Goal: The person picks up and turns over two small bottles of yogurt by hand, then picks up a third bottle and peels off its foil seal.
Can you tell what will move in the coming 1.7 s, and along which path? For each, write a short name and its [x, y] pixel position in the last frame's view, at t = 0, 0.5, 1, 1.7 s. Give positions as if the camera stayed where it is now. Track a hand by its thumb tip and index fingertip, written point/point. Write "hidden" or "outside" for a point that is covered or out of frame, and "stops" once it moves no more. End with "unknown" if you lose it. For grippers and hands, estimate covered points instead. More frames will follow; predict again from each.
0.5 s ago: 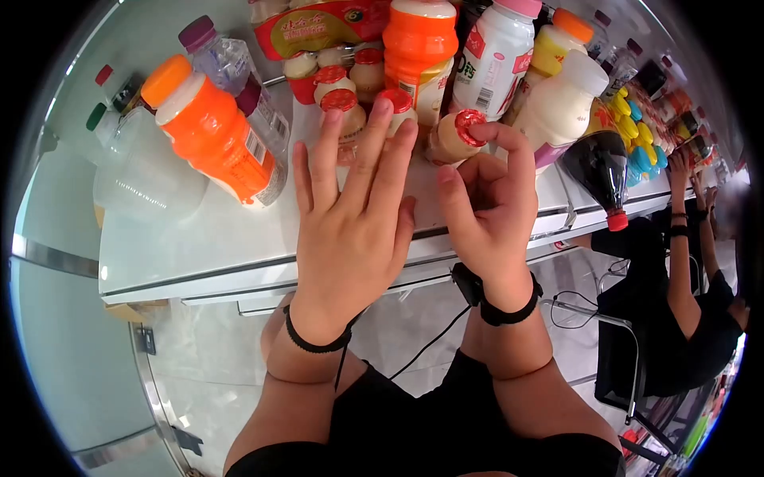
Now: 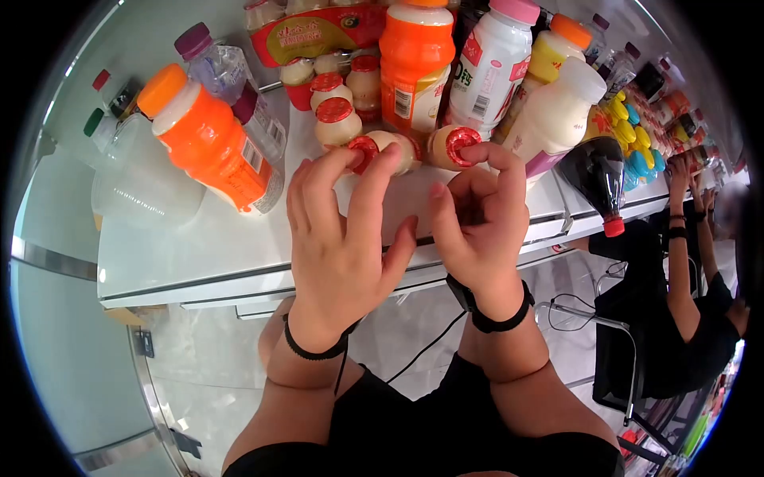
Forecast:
small yogurt bottle with red foil lid: [388, 153] [408, 143] [402, 139] [402, 139]
small yogurt bottle with red foil lid: [451, 148] [454, 151] [449, 129] [449, 129]
left hand: [401, 217]/[392, 150] [410, 241]/[430, 167] [394, 217]/[363, 129] [390, 210]/[366, 123]
right hand: [431, 186]/[465, 151] [435, 187]/[464, 152] [432, 187]/[476, 115] [400, 217]/[429, 115]

